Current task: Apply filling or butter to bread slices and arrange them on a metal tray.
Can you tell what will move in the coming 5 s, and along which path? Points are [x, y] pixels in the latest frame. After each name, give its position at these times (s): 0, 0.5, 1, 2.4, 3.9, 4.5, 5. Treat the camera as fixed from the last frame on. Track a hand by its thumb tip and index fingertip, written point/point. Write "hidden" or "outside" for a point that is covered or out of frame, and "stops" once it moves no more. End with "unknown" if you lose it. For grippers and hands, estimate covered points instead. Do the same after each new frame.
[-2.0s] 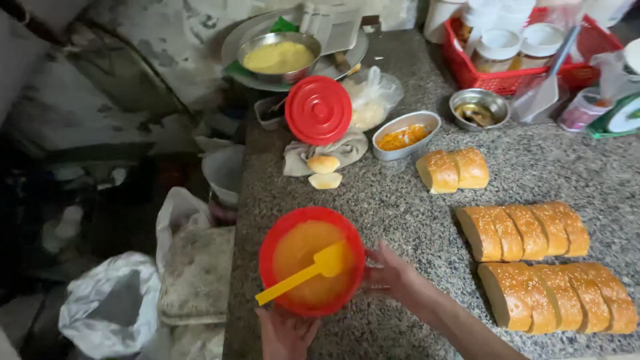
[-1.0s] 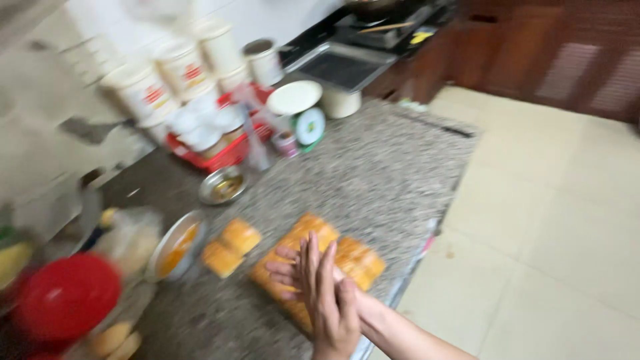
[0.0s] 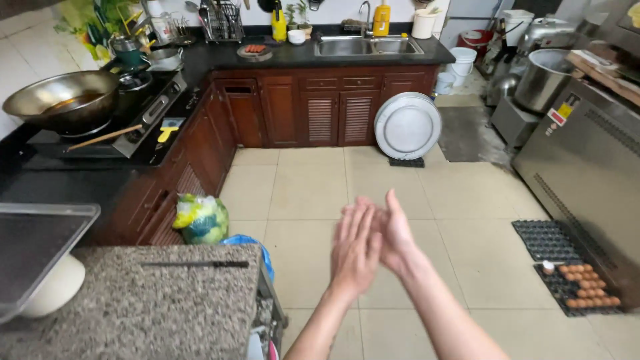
rectangular metal tray: [35, 250] [35, 250] [38, 205] outside outside stops
long knife with black handle: [196, 264] [196, 264] [196, 264] [196, 264] [165, 253] outside outside
left hand: [379, 234]/[373, 207] [221, 166]/[213, 165] [118, 282]/[79, 300] outside [183, 264]/[171, 271] outside outside
right hand: [391, 188]/[358, 198] [255, 138]/[249, 144] [111, 179]/[105, 191] [153, 287]/[170, 284] [207, 245]/[214, 240] outside outside

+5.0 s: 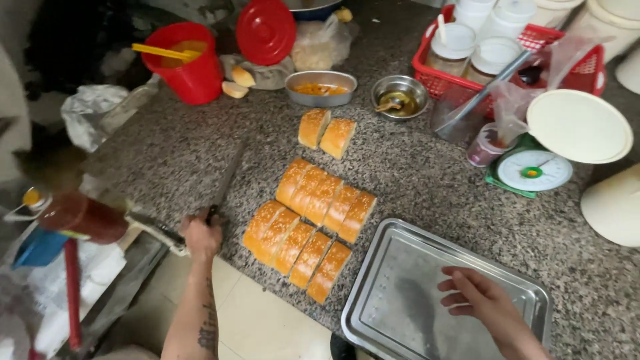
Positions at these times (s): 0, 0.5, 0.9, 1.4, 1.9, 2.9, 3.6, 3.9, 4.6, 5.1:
cream plastic tub of filling: [614, 205] [614, 205] outside outside outside outside stops
sesame bread slice: [329, 272] [329, 272] [329, 272] [329, 272] [329, 272] [329, 272] [319, 259] [326, 257] [577, 303] outside
left hand: [214, 218]/[210, 209] [220, 220]/[200, 198] [385, 273]/[374, 251] [460, 320]/[448, 300] [472, 297]/[465, 278] [394, 301]/[384, 288] [311, 274]/[318, 286] [332, 262]/[317, 278] [615, 311]/[561, 267] outside
right hand: [459, 273]/[443, 275] [630, 278]/[609, 277] outside outside outside outside outside outside outside outside

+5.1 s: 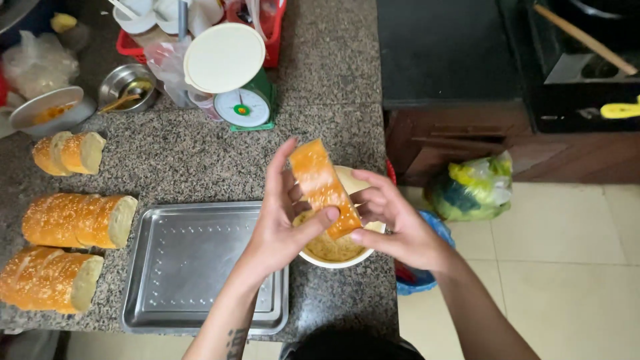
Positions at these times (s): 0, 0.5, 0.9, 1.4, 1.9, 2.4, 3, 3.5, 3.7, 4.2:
sesame bread slice: [324, 188] [349, 205] [349, 199] [349, 204] [337, 206] [323, 220] [328, 232] [328, 229] [319, 222] [303, 209]
left hand: [337, 215]/[293, 141] [350, 236]/[354, 194] [349, 230]/[350, 190] [353, 233]/[352, 198] [334, 230]/[337, 170] [296, 232]/[302, 174] [299, 240]/[309, 179] [299, 237]/[310, 180] [295, 231]/[303, 174] [279, 221]/[279, 165]
right hand: [349, 240]/[354, 169] [431, 184]/[425, 176] [430, 183]/[422, 179] [425, 182]/[416, 178] [421, 179]/[414, 172] [349, 207]/[347, 198] [374, 179]/[368, 176] [341, 215]/[339, 211] [369, 202]/[366, 200] [337, 241]/[337, 228]

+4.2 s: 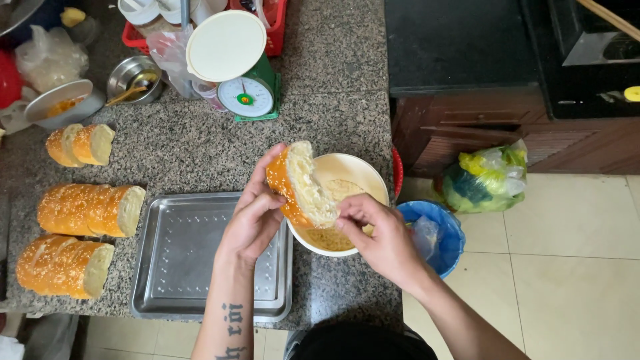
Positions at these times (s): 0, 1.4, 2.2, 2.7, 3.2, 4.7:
sesame bread slice: [301, 186] [305, 187] [299, 200] [298, 204] [281, 183] [354, 190]
left hand: [279, 199]/[280, 144] [284, 211]/[273, 158] [271, 221]/[275, 161] [265, 219]/[278, 149] [260, 205]/[247, 151] [350, 219]/[363, 180]
right hand: [338, 221]/[338, 208] [335, 215]/[339, 169] [363, 208]/[338, 188] [346, 215]/[339, 215] [340, 223]/[340, 181] [411, 152]/[398, 141]

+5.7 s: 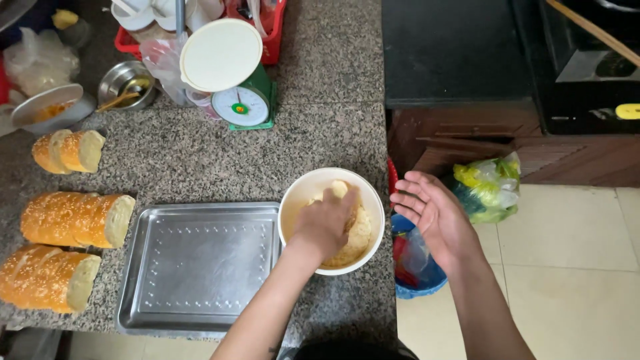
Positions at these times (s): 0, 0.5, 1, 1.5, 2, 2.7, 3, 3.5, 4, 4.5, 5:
sesame bread slice: [342, 203] [309, 207] [314, 217] [302, 220] [284, 222] [220, 246] [163, 251] [148, 228] [171, 214] [174, 212] [173, 218]
left hand: [344, 235]/[350, 193] [306, 225]/[307, 166] [289, 233]/[298, 172] [276, 239]/[283, 178] [256, 243]/[260, 181] [186, 287]/[180, 215] [127, 289]/[116, 224] [117, 237]/[100, 226] [127, 227]/[123, 216] [123, 234]/[126, 215] [47, 309]/[62, 307]
right hand: [425, 180]/[410, 174] [403, 185]/[392, 171] [337, 220]/[334, 201] [341, 233]/[331, 225] [347, 242]/[337, 230] [220, 299]/[206, 248] [138, 270]/[134, 235] [162, 237]/[176, 223] [181, 212]/[199, 210] [172, 210]/[195, 210] [139, 192]/[146, 187]

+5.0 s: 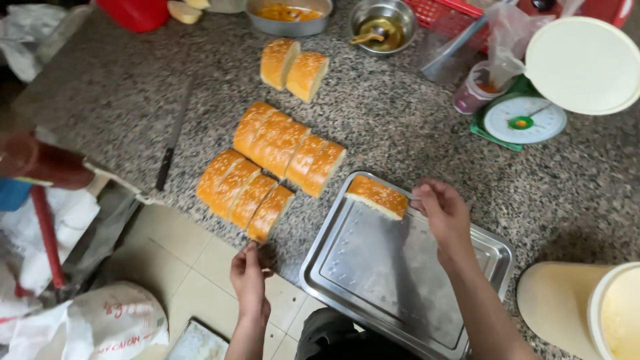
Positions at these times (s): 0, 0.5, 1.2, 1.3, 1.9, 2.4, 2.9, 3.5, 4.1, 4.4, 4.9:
sesame bread slice: [270, 213] [270, 211] [483, 287] [545, 310] outside outside outside outside outside outside outside
left hand: [250, 247]/[258, 249] [270, 211]/[254, 231] [478, 305]/[452, 247] [561, 337]/[533, 275] outside outside outside outside outside outside outside
right hand: [426, 190]/[422, 183] [403, 219]/[398, 210] outside/[541, 281] outside/[605, 306] outside outside outside outside outside outside outside

